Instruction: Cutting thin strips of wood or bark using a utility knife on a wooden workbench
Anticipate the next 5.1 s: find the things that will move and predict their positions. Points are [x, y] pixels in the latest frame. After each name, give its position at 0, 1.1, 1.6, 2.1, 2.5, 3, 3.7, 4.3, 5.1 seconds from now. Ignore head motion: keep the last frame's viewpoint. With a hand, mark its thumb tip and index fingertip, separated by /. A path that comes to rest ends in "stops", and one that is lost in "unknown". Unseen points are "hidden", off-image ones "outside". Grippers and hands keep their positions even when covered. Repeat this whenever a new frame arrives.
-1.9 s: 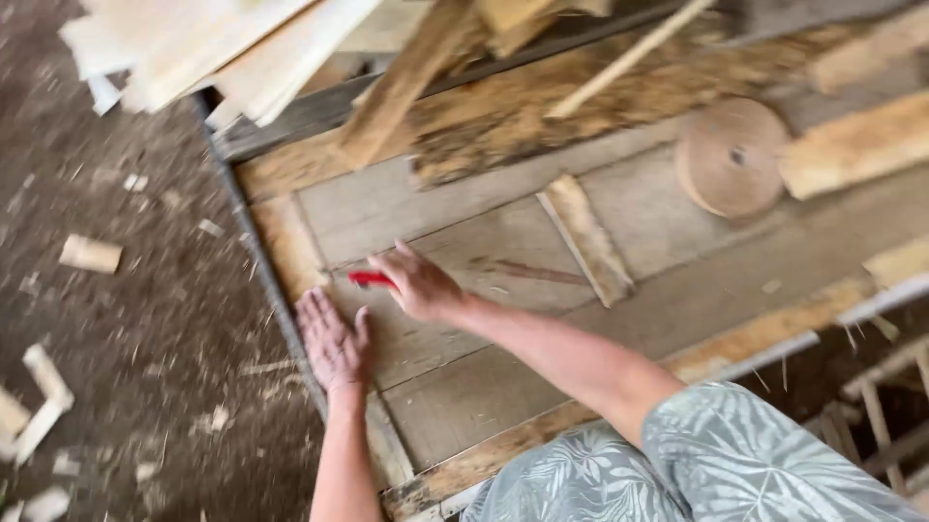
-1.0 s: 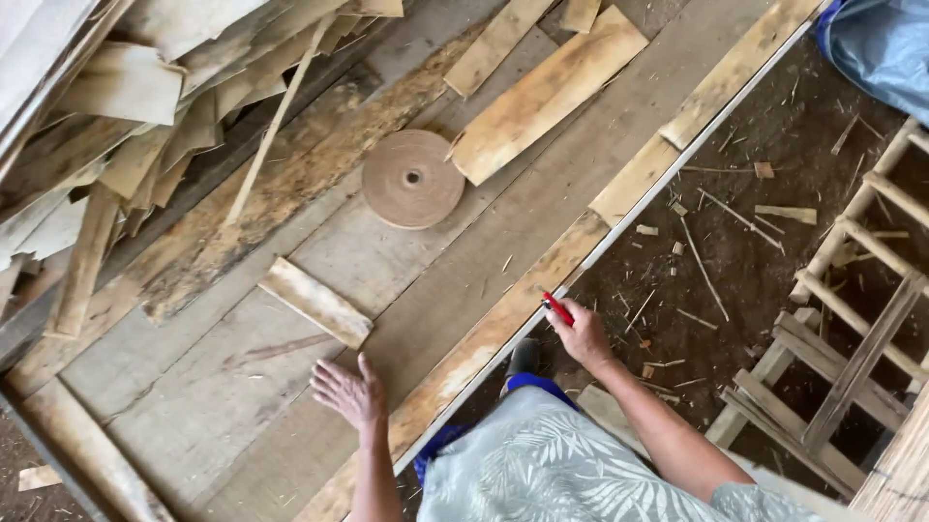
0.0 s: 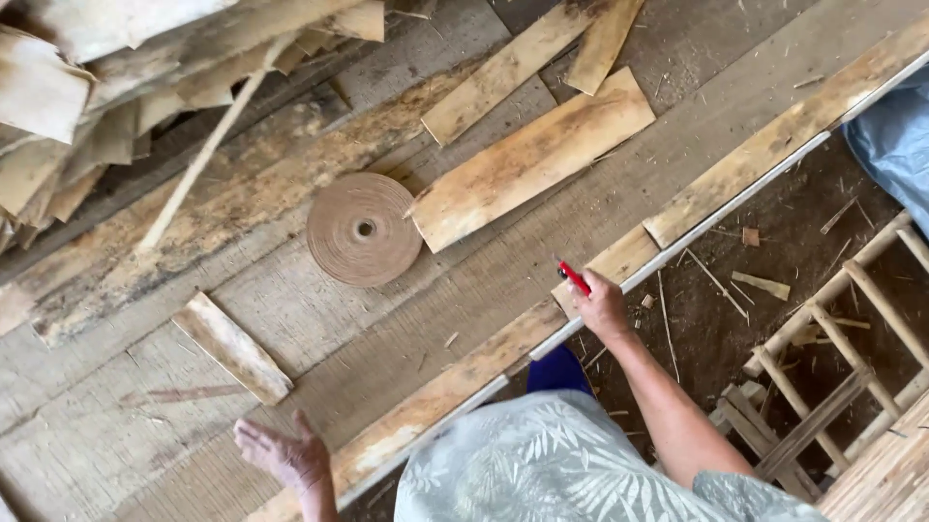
red utility knife: [573, 278] [656, 270] [662, 160] [669, 75] [632, 24] [676, 21] [488, 41] [677, 4] outside
long veneer strip with dark-stained end: [511, 68] [511, 68] [511, 68] [511, 68] [511, 68] [511, 68] [511, 68] [511, 68] [562, 61]
short brown veneer strip: [605, 41] [605, 41] [605, 41] [605, 41] [607, 26] [646, 1] outside outside outside
left hand: [304, 405]/[245, 416] [447, 352]/[395, 365] [746, 109]/[735, 97] unknown
right hand: [566, 280]/[573, 281] [651, 283]/[651, 274] [665, 178]/[664, 173] [648, 98]/[654, 93] [609, 55]/[627, 49] [638, 39]/[650, 35] [461, 49]/[469, 46] [649, 7]/[652, 4] outside

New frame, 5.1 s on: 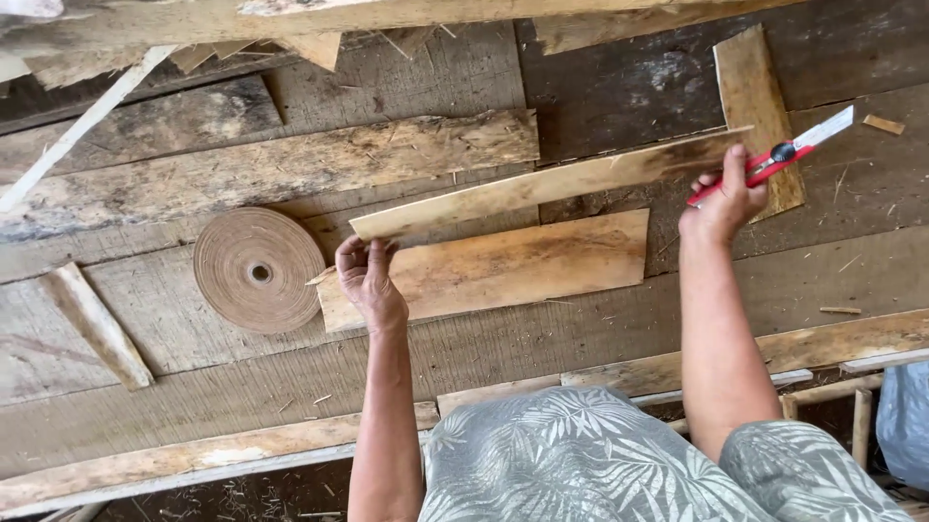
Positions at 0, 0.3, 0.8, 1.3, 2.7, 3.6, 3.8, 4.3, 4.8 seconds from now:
red utility knife: [777, 157] [756, 173] [742, 174] [721, 173] [620, 208] [605, 221] [596, 228] [594, 226] [587, 227]
long veneer strip with dark-stained end: [552, 184] [545, 201] [543, 210] [515, 218] [362, 222] [343, 243] [334, 228] [325, 219] [373, 216]
left hand: [377, 240]/[364, 236] [380, 253]/[369, 246] [377, 258]/[375, 254] [344, 260]/[342, 263] [508, 246]/[497, 239] [522, 252]/[505, 241] [523, 248]/[506, 236] [524, 252]/[514, 244] [504, 242]/[496, 235]
right hand: [740, 147]/[744, 152] [711, 176]/[720, 177] [702, 183]/[713, 180] [681, 192]/[690, 181] [573, 235]/[594, 226] [563, 237]/[584, 233] [553, 247]/[581, 236] [553, 248]/[576, 245] [554, 249]/[570, 249]

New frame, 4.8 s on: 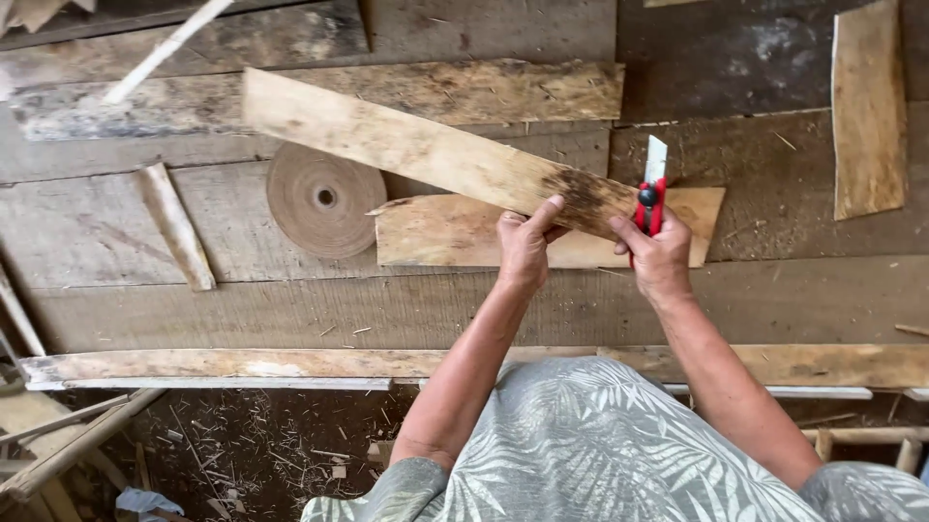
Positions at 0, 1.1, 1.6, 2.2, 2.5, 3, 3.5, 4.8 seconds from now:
red utility knife: [650, 197] [714, 75] [716, 69] [734, 40] [739, 59] [682, 43] [782, 34] [770, 21]
long veneer strip with dark-stained end: [440, 155] [450, 89] [428, 48] [442, 37] [443, 41] [448, 56] [567, 15] [565, 17]
left hand: [562, 200]/[554, 194] [413, 112]/[404, 114] [394, 70]/[385, 80] [395, 53]/[382, 66] [404, 67]/[393, 74] [404, 85]/[393, 91] [418, 51]/[408, 52] [365, 63]/[346, 29]
right hand: [611, 215]/[628, 217] [666, 87]/[681, 74] [671, 83]/[687, 70] [702, 55]/[715, 44] [705, 76]/[721, 63] [648, 62]/[661, 60] [731, 39]/[761, 31] [737, 13]/outside

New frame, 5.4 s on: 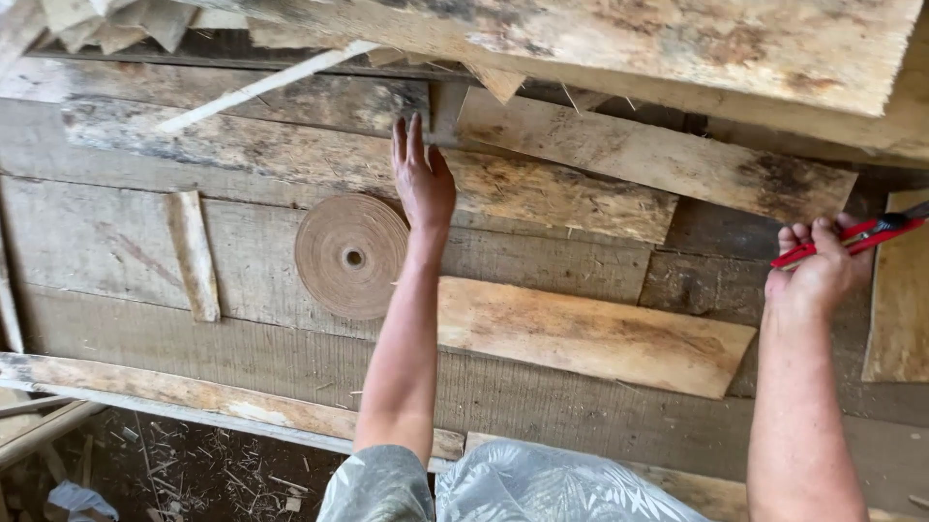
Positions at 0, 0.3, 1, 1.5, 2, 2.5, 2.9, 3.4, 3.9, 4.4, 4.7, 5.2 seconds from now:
red utility knife: [849, 236] [792, 357] [678, 396] [656, 316] outside [585, 428] [551, 387] [549, 377] stops
long veneer strip with dark-stained end: [653, 157] [616, 234] [418, 440] [400, 483] [393, 418] [402, 391] [398, 388] [394, 386] stops
wide orange-tan veneer piece: [581, 334] [581, 334] [581, 334] [577, 358] [788, 341] [739, 478] stops
left hand: [431, 150]/[414, 115] [513, 212]/[484, 196] [512, 412]/[513, 385] [480, 444]/[478, 424] [476, 384]/[474, 371] [525, 351]/[494, 312] [526, 353]/[495, 313] stops
right hand: [813, 227]/[838, 219] [748, 344]/[773, 342] [661, 404]/[683, 391] [648, 348]/[666, 313] [920, 356]/outside [588, 449]/[594, 408] [560, 411]/[557, 377] [561, 402]/[555, 369] [553, 400]/[549, 369] [555, 399]/[553, 367] [554, 400]/[554, 367] [555, 408]/[555, 376]

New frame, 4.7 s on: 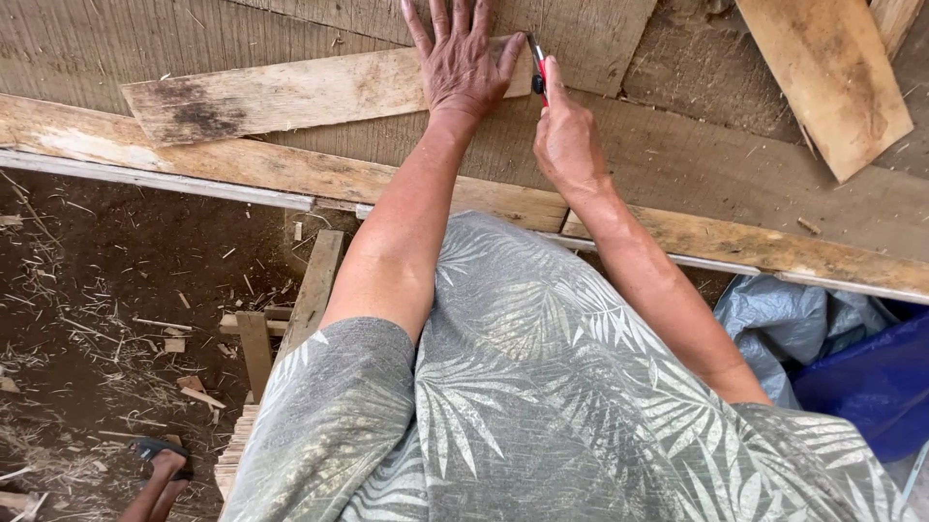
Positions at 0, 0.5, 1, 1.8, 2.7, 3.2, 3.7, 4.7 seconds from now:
red utility knife: [540, 73] [535, 79] [540, 88] [538, 78] [537, 88] [538, 102] [540, 127] [540, 77]
right hand: [544, 110]/[553, 60] [544, 121]/[552, 74] [544, 124]/[556, 72] [542, 114]/[554, 62] [540, 128]/[553, 78] [542, 143]/[555, 99] [544, 167]/[554, 123] [545, 113]/[555, 62]

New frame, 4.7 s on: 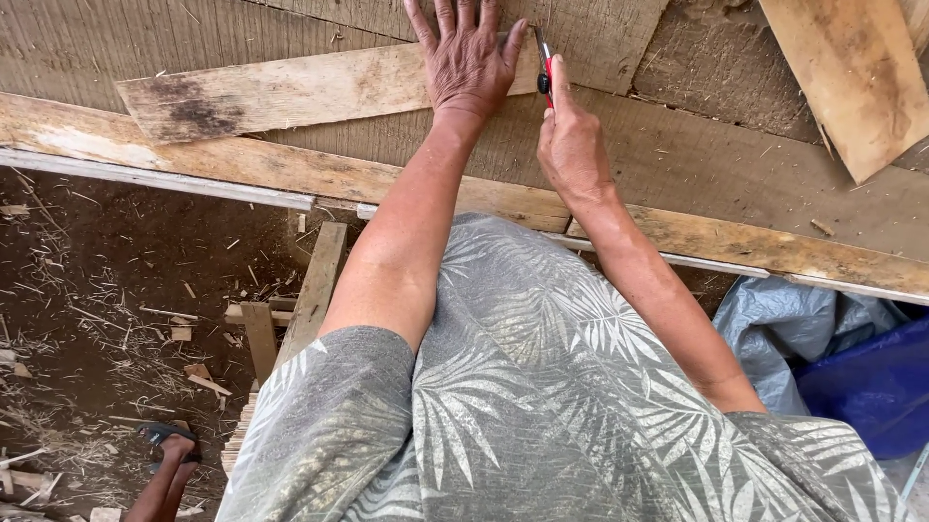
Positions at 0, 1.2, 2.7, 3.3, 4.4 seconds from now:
red utility knife: [546, 73] [543, 104] [590, 67] outside outside
long veneer strip with dark-stained end: [328, 87] [327, 82] [312, 33] outside outside
left hand: [524, 21]/outside [527, 18]/outside [492, 39]/outside outside outside
right hand: [550, 110]/[561, 57] [550, 149]/[557, 99] [585, 104]/[604, 49] [552, 24]/outside [548, 37]/outside

